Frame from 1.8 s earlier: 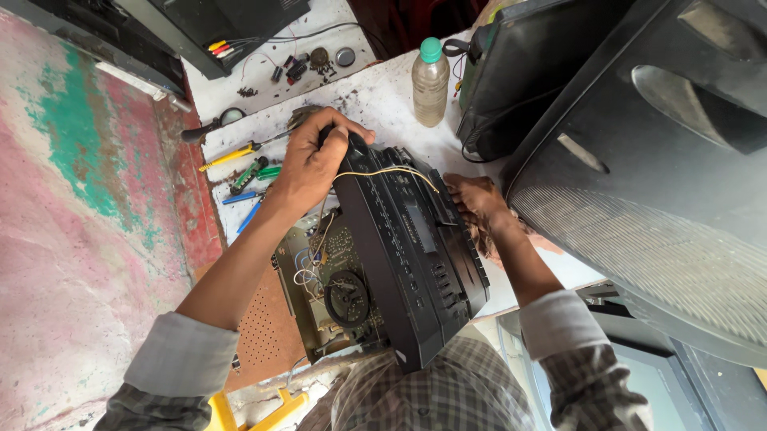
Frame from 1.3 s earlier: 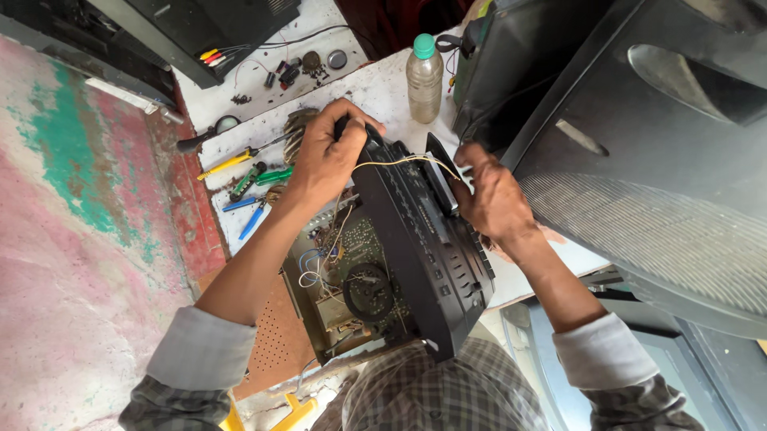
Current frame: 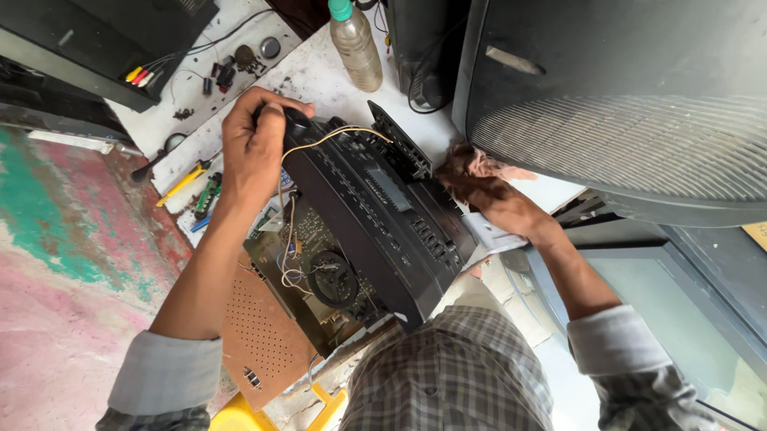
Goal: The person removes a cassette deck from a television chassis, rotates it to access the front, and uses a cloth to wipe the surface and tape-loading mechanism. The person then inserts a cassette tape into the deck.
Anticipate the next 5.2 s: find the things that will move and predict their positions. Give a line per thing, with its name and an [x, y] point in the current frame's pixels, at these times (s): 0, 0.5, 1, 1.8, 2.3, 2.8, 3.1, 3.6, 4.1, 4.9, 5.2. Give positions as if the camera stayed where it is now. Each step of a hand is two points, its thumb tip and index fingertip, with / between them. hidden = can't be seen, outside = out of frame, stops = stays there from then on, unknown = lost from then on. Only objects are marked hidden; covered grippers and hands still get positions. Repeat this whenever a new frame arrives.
white cassette tape: [494, 233] [494, 233] [494, 233] [494, 233] [494, 233] [494, 233] [494, 233] [494, 233] [520, 234] [456, 190] [467, 185]
left hand: [273, 107]/[295, 114] [271, 110]/[291, 116] [273, 106]/[294, 114] [278, 100]/[297, 106] [273, 103]/[294, 109] [275, 103]/[297, 108] [269, 106]/[290, 109] [269, 103]/[288, 107] [286, 97]/[304, 105] stops
right hand: [474, 190]/[457, 186] [438, 177]/[408, 173] [490, 179]/[464, 179] [484, 186]/[478, 191] [499, 186]/[485, 200] [478, 209]/[474, 189] [481, 227]/[465, 211] [483, 227]/[477, 225] [526, 227]/[515, 207] [461, 217]/[456, 210] [464, 220]/[459, 211]

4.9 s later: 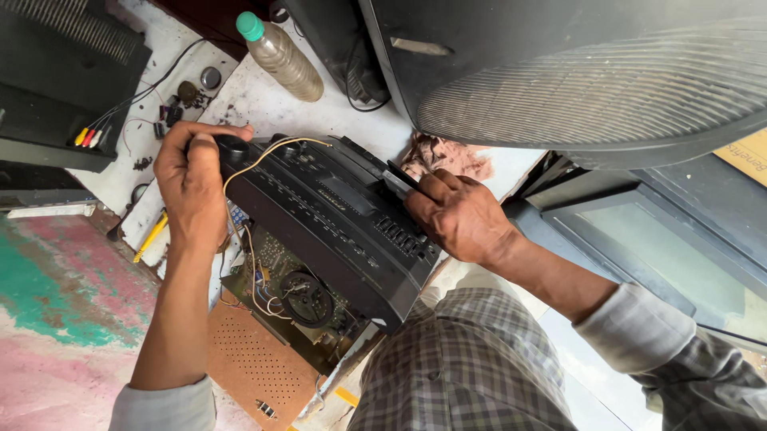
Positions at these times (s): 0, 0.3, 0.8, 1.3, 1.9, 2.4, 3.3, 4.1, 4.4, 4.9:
right hand: [428, 208]/[422, 202] [431, 211]/[423, 203] [429, 212]/[429, 203] [424, 212]/[426, 201] [432, 200]/[433, 183] [417, 204]/[416, 186] [435, 186]/[430, 174] [431, 193]/[427, 198] [438, 200]/[426, 195] [437, 202]/[426, 192]

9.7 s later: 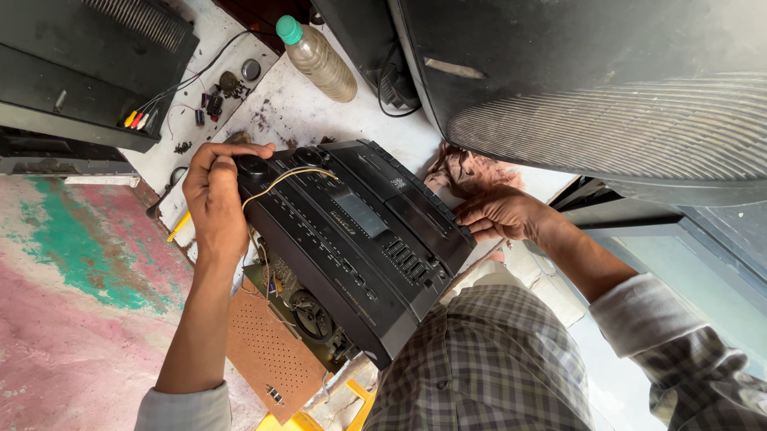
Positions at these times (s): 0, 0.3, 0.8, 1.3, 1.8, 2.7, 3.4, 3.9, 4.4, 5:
white cassette tape: hidden hidden hidden [425, 229] [434, 222] [447, 165] [485, 186] [482, 176] stops
right hand: [460, 217]/[454, 212] [461, 215]/[453, 213] [439, 197]/[440, 198] [455, 195]/[451, 190] [448, 218]/[445, 198] [462, 180]/[460, 158] [504, 180]/[501, 165] [485, 213]/[484, 206] [477, 228]/[462, 212] [470, 212]/[466, 214]

